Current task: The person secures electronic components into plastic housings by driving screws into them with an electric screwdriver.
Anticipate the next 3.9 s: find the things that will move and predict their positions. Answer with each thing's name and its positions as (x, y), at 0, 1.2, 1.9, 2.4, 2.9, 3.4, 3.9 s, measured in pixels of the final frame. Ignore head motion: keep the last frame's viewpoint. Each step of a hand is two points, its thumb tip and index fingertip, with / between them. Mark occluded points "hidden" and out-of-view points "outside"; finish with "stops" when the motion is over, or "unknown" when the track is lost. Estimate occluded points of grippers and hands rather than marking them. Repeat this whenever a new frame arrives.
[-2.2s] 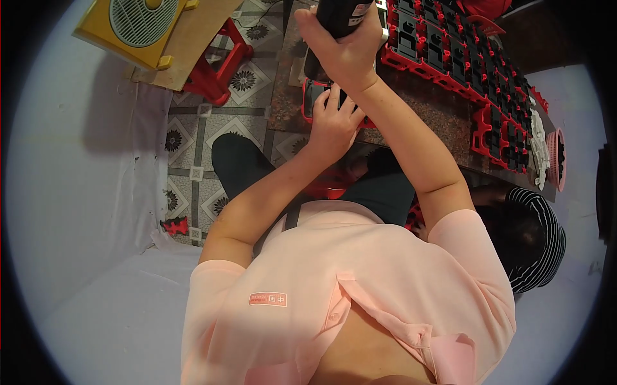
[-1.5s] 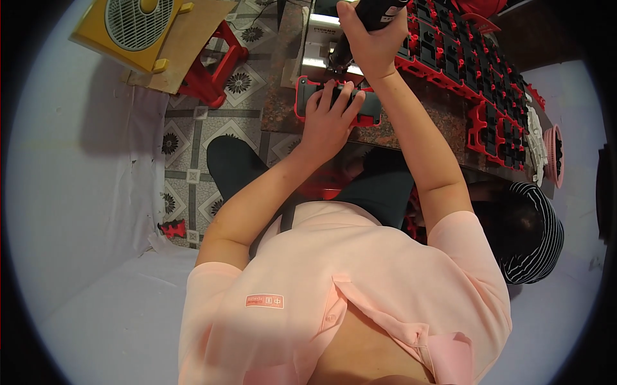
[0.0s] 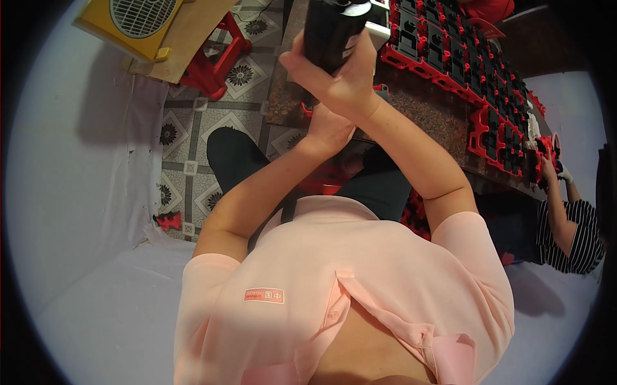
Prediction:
black electric screwdriver: (334, 37) (427, 44) (428, 46) (413, 42) (388, 31) (400, 33) (391, 40)
red and black plastic housing: (344, 102) (322, 97) (321, 99) (321, 100) (319, 105) (314, 101) (315, 101)
left hand: (359, 112)/(369, 90) (337, 117)/(349, 92) (335, 118)/(349, 92) (334, 118)/(348, 91) (332, 125)/(347, 100) (328, 119)/(339, 93) (330, 119)/(342, 93)
right hand: (279, 57)/(308, 19) (425, 23)/(435, 32) (438, 25)/(438, 30) (379, 17)/(406, 13) (367, 7)/(381, 14) (388, 0)/(404, 10) outside/(404, 4)

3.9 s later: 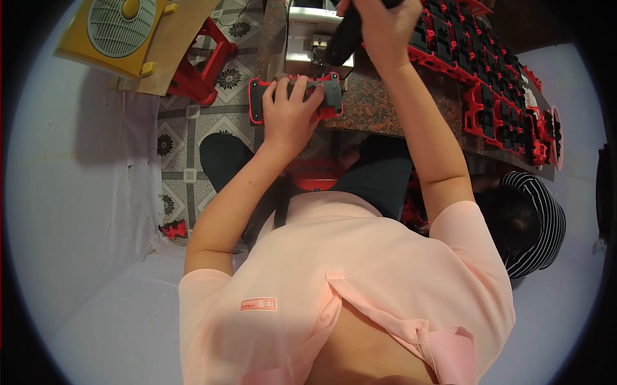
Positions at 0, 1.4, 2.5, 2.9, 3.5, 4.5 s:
black electric screwdriver: (355, 24) (462, 143) (391, 98) (388, 100) (385, 94) (381, 97)
left hand: (313, 114)/(321, 87) (332, 128)/(345, 106) (342, 110)/(334, 107) (347, 115)/(342, 111) stops
right hand: outside (437, 168)/(467, 133) (375, 107)/(391, 97) (372, 108)/(392, 103) stops

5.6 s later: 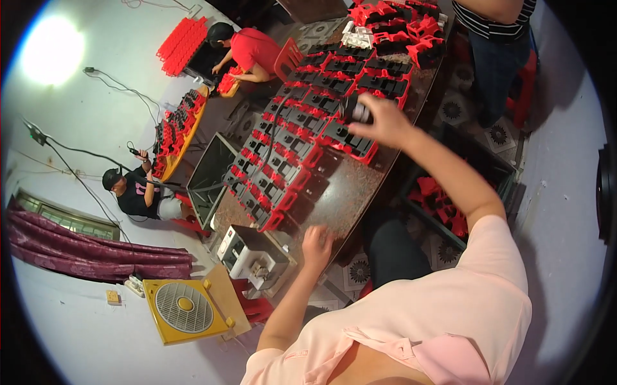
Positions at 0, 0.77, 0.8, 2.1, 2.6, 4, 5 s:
black electric screwdriver: (357, 112) (385, 65) (382, 67) (319, 216) (282, 246) (250, 240) (226, 268)
red and black plastic housing: (349, 142) (354, 142) (353, 144) (301, 238) (287, 278) (284, 272) (281, 278)
left hand: (331, 234)/(325, 228) (375, 164)/(370, 139) (374, 166)/(369, 141) (307, 253)/(288, 239) (298, 289)/(284, 268) (293, 279)/(274, 263) (302, 274)/(286, 266)
right hand: (352, 128)/(359, 104) (389, 77)/(391, 68) (387, 79)/(388, 70) (304, 218)/(309, 205) (268, 250)/(270, 231) (240, 253)/(230, 229) (222, 285)/(217, 266)

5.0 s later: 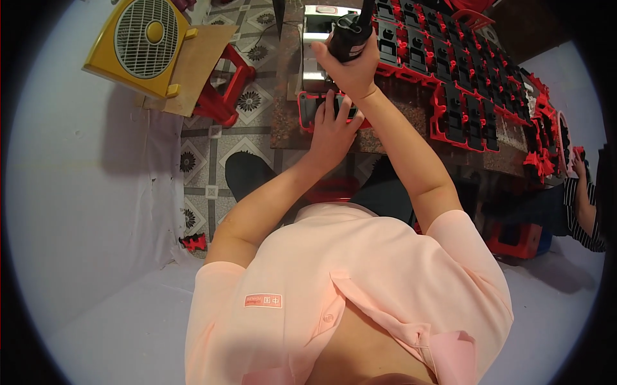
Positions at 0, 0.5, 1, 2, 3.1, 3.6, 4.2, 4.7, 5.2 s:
black electric screwdriver: (347, 43) (349, 46) (350, 28) (353, 30) (351, 24) (345, 29) (327, 35) (319, 32) (361, 25)
left hand: (351, 132)/(361, 112) (349, 113)/(362, 104) (349, 113)/(362, 102) (345, 119)/(322, 81) (351, 133)/(357, 101) (351, 130)/(357, 101) (351, 128)/(358, 102) (354, 129)/(360, 106) (354, 126)/(360, 99)
right hand: (307, 48)/(334, 28) (310, 51)/(335, 34) (316, 20)/(342, 14) (315, 32)/(339, 21) (314, 25)/(345, 16) (309, 25)/(339, 14) (304, 13)/(321, 13) (279, 40)/(304, 20) (330, 17)/(349, 11)

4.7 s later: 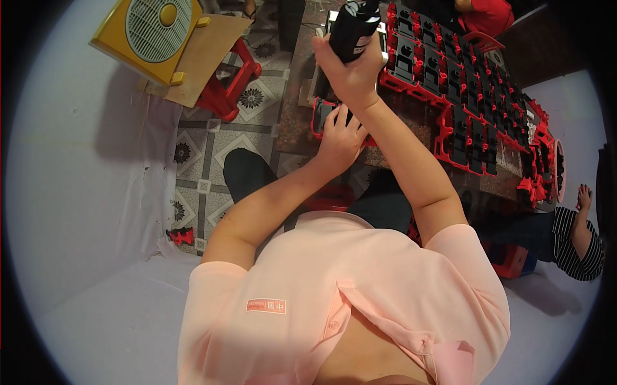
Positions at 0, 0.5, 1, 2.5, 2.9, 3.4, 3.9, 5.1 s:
black electric screwdriver: (349, 40) (390, 40) (385, 44) (382, 39) (390, 48) (418, 58) (377, 51) (428, 102)
red and black plastic housing: (345, 123) (351, 120) (349, 120) (332, 123) (328, 121) stops
left hand: (361, 139)/(371, 118) (361, 136)/(372, 111) (359, 137)/(371, 110) (343, 141)/(353, 110) stops
right hand: (307, 42)/(335, 25) (361, 27)/(381, 24) (372, 9)/(382, 16) (348, 34)/(372, 25) (373, 19)/(388, 24) (387, 46)/(408, 42) (344, 61)/(363, 45) (400, 92)/(414, 72)

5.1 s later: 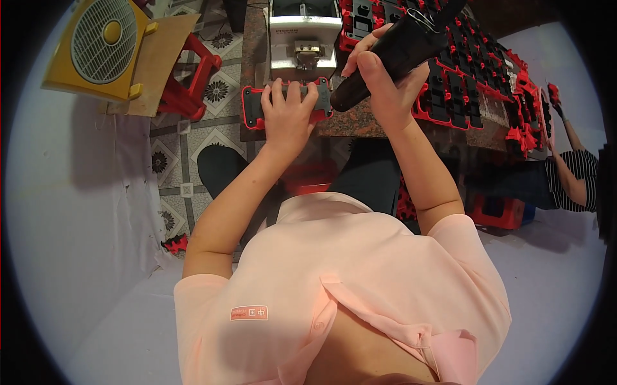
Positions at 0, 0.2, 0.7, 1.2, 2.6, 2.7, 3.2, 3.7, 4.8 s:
black electric screwdriver: (390, 60) (392, 62) (368, 55) (365, 53) (401, 56) (400, 54) (400, 56) (390, 48) (389, 45)
left hand: (310, 117)/(313, 85) (309, 117)/(313, 85) (309, 117)/(313, 84) (311, 120)/(310, 81) (331, 112)/(332, 86) (332, 108)/(331, 87) (333, 106)/(328, 89) stops
right hand: (354, 54)/(368, 29) (356, 57)/(369, 31) (311, 68)/(339, 34) (315, 69)/(339, 37) (358, 51)/(413, 36) (355, 52)/(412, 38) (367, 48)/(424, 40) (346, 39)/(405, 32) (344, 45)/(405, 29)

